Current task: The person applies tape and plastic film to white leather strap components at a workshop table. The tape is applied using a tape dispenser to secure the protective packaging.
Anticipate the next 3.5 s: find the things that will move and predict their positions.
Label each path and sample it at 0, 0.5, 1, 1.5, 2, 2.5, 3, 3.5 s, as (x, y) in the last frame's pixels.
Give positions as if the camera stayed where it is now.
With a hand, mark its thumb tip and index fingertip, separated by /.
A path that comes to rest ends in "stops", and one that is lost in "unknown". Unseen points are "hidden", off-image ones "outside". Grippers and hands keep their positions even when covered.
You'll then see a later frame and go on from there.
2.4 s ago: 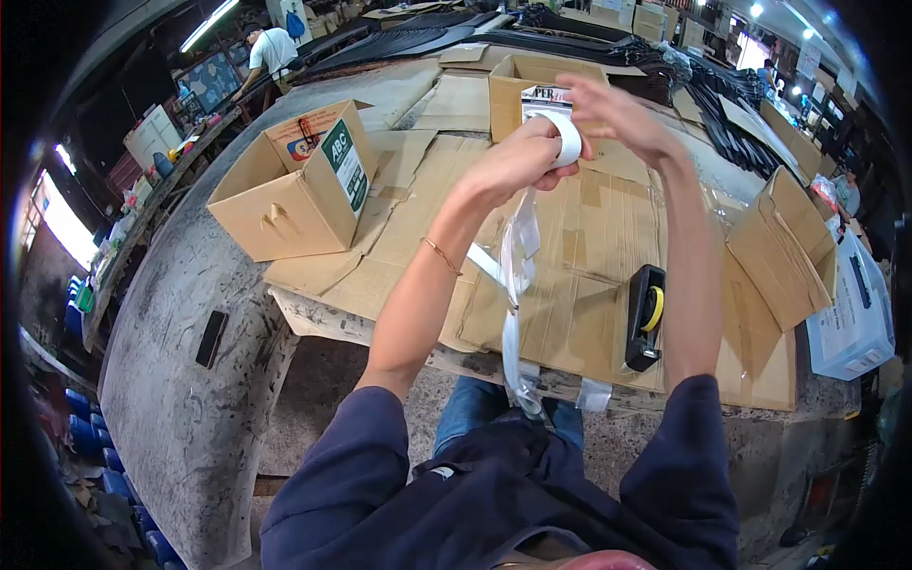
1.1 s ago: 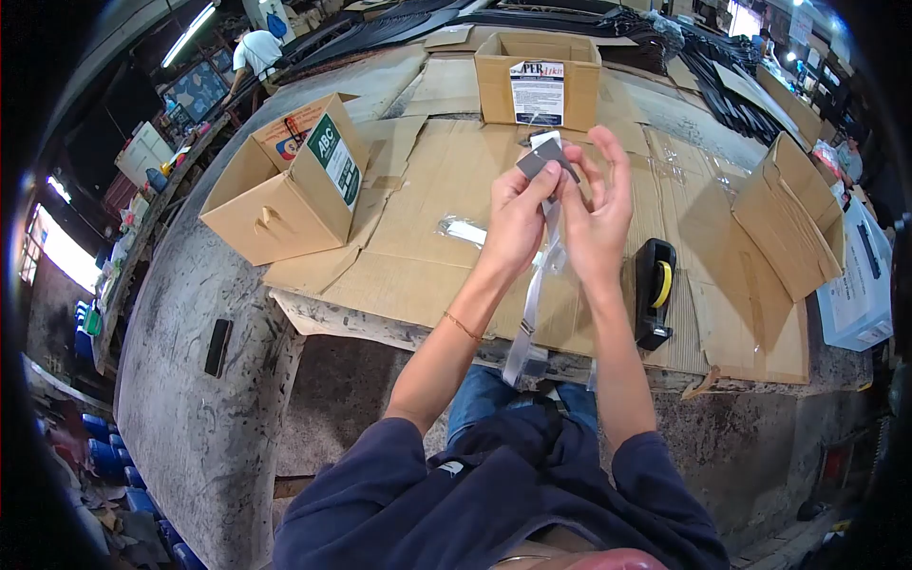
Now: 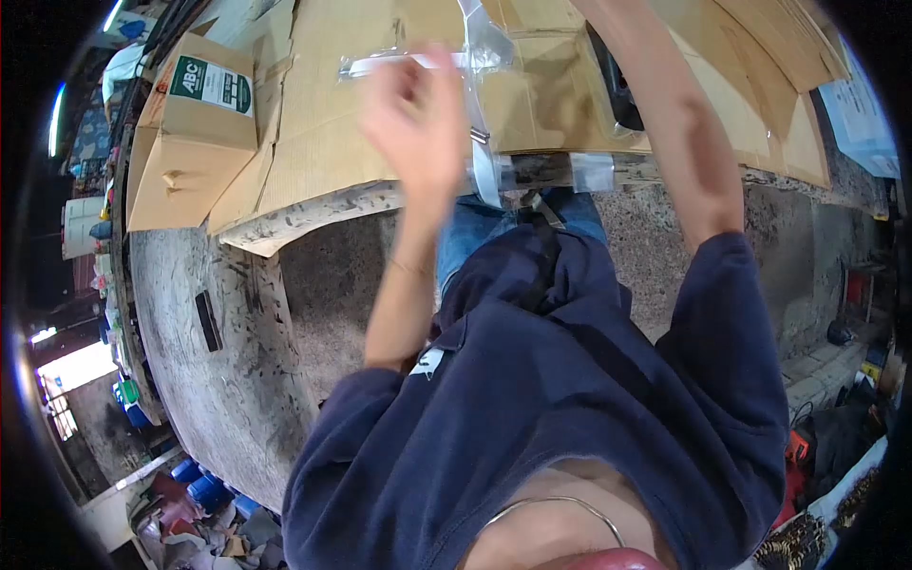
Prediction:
white Y-shaped strap with grey tag and black hook: hidden hidden (513, 51) (563, 118) (549, 136) (539, 148) (540, 173) (546, 176)
clear plastic sleeve: hidden hidden (593, 171) (596, 173) (580, 173) (557, 174) (526, 175) (474, 176)

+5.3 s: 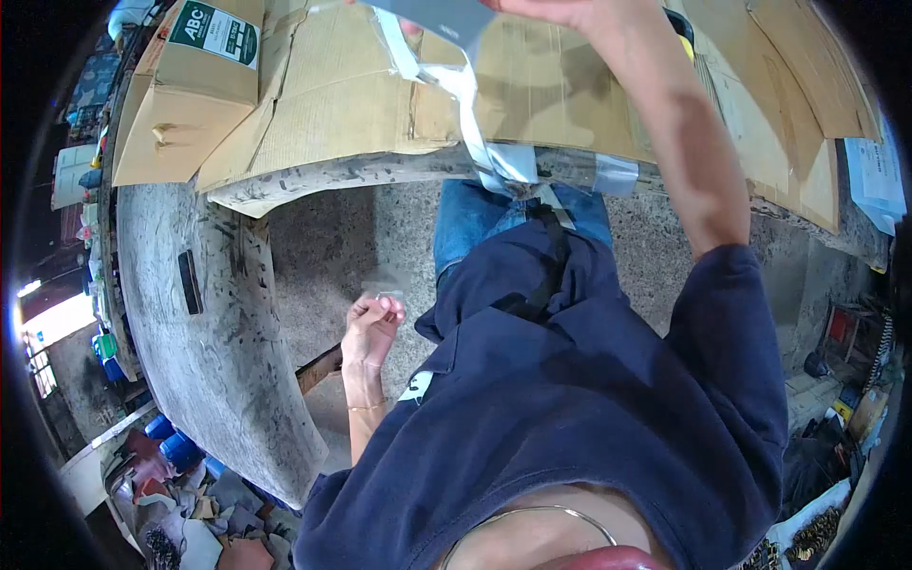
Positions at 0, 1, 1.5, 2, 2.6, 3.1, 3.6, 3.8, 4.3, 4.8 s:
white Y-shaped strap with grey tag and black hook: (459, 83) (450, 100) (459, 103) (463, 110) (471, 117) (473, 114) (474, 107) (468, 117) stops
clear plastic sleeve: (382, 289) outside outside outside outside outside outside outside outside outside
left hand: (383, 303)/(378, 304) outside outside outside outside outside outside outside outside outside
right hand: outside (452, 21)/outside (447, 30)/outside (434, 32)/outside (440, 44)/outside (435, 34)/outside (444, 30)/outside (445, 48)/(442, 9) stops

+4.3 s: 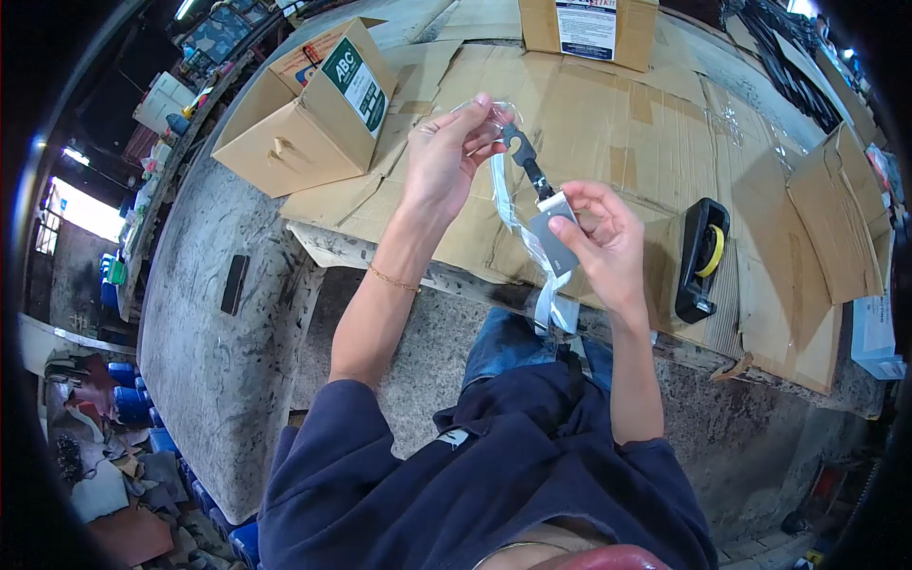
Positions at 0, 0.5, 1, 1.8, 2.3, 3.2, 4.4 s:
white Y-shaped strap with grey tag and black hook: (556, 279) (554, 280) (561, 270) (563, 272) (558, 268) (551, 268) (545, 261)
clear plastic sleeve: (494, 115) (498, 122) (514, 140) (506, 158) (498, 149) (488, 156) (521, 160)
left hand: (478, 98)/(499, 110) (481, 104)/(498, 118) (522, 157)/(527, 161) (535, 169)/(532, 170) (534, 174)/(525, 176) (499, 173)/(511, 185) (509, 174)/(512, 172)
right hand: (555, 223)/(560, 189) (558, 224)/(563, 189) (556, 205)/(569, 183) (551, 213)/(563, 199) (553, 216)/(551, 218) (546, 205)/(561, 210) (554, 192)/(550, 208)

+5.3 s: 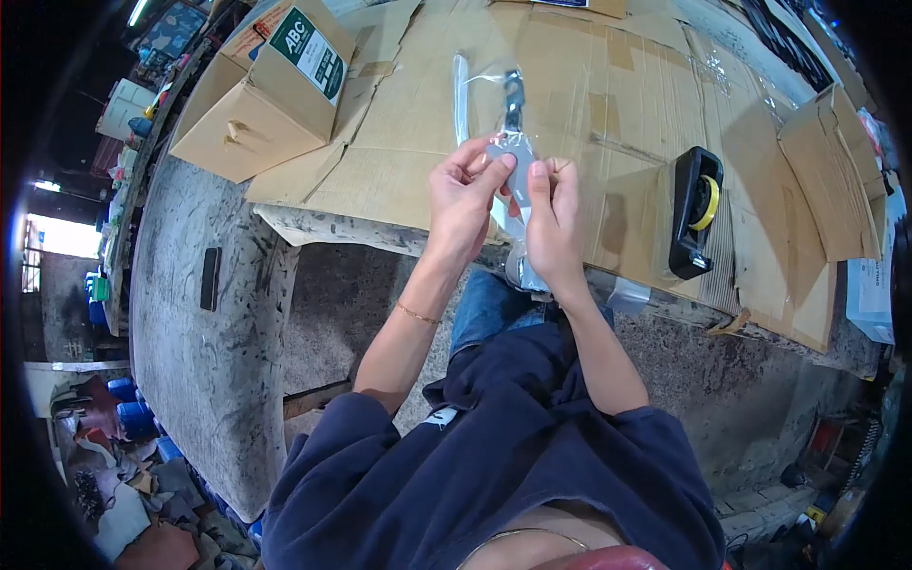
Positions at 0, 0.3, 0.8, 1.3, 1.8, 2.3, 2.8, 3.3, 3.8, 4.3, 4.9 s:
white Y-shaped strap with grey tag and black hook: (519, 225) (513, 225) (499, 234) (424, 180) outside outside outside outside outside outside outside
clear plastic sleeve: (507, 111) (489, 114) (466, 109) (358, 81) hidden outside outside outside outside outside outside
left hand: (513, 163)/(508, 137) (501, 155)/(496, 135) (469, 148)/(474, 136) (383, 123)/(386, 119) unknown
right hand: (535, 164)/(536, 172) (520, 181)/(514, 197) (495, 211)/(495, 205) (428, 177)/(430, 145) outside outside outside outside outside outside outside

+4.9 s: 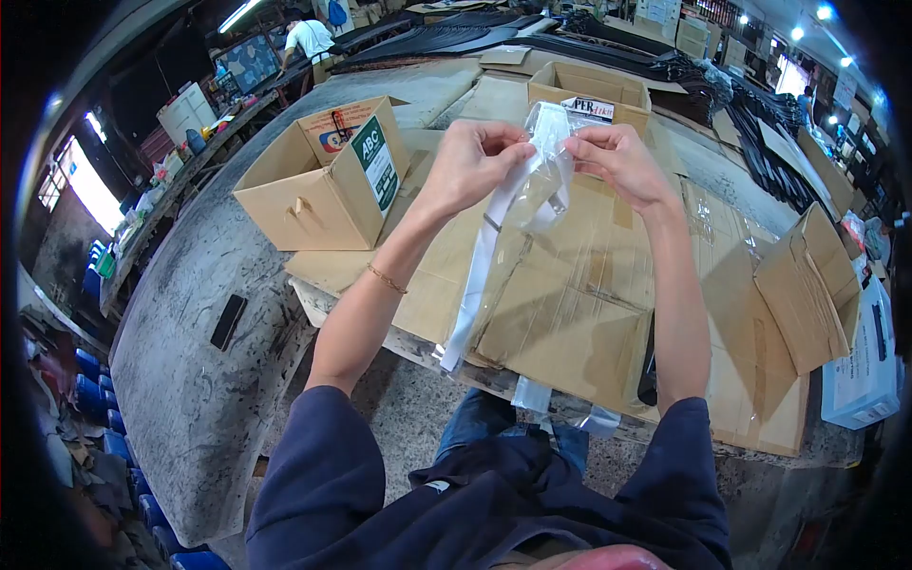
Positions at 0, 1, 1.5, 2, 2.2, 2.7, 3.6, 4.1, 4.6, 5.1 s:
white Y-shaped strap with grey tag and black hook: (550, 137) (557, 146) (567, 177) (548, 174) (551, 178) (556, 175) (564, 172) (535, 168) (515, 186) (524, 213)
clear plastic sleeve: (543, 171) (556, 184) (581, 77) (539, 97) (548, 216) (545, 220) (556, 221) (543, 226) (526, 238) (534, 257)
left hand: (531, 153)/(527, 149) (550, 154)/(539, 165) (559, 187)/(558, 174) (536, 184)/(530, 159) (538, 187)/(532, 162) (539, 181)/(526, 168) (554, 178)/(556, 186) (525, 186)/(523, 194) (504, 197)/(505, 197) (513, 226)/(512, 223)
right hand: (568, 147)/(557, 147) (582, 141)/(575, 146) (579, 86)/(566, 81) (561, 169)/(554, 187) (564, 199)/(562, 215) (581, 171)/(572, 171) (577, 184)/(571, 194) (692, 294)/(690, 292) (674, 370)/(669, 374) (663, 406)/(673, 392)

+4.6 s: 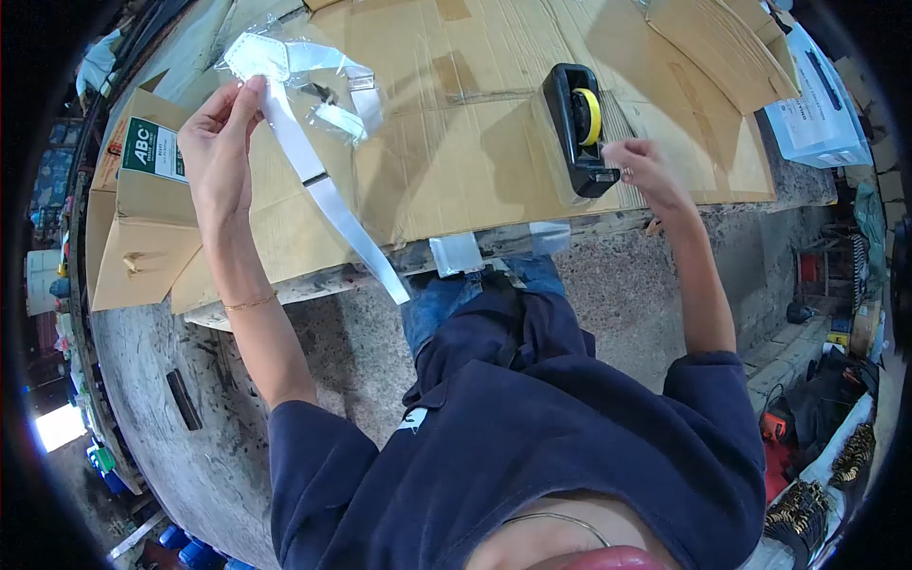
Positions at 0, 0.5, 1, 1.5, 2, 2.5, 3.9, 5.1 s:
white Y-shaped strap with grey tag and black hook: (259, 60) (294, 78) (313, 80) (317, 90) (327, 85) (327, 86) hidden outside
clear plastic sleeve: (314, 103) (343, 115) (355, 113) (326, 95) (325, 90) (329, 90) hidden (299, 13)
small piece of clear tape: hidden (609, 186) (598, 177) (341, 103) (345, 101) (345, 102) hidden hidden
left hand: (251, 84)/(258, 80) (289, 102)/(292, 99) (312, 112)/(315, 111) (327, 114)/(333, 118) stops
right hand: (607, 150)/(603, 156) (615, 198)/(618, 175) (609, 212)/(604, 175) (347, 96)/(347, 88) (352, 92)/(353, 81) (368, 97)/(353, 83) unknown

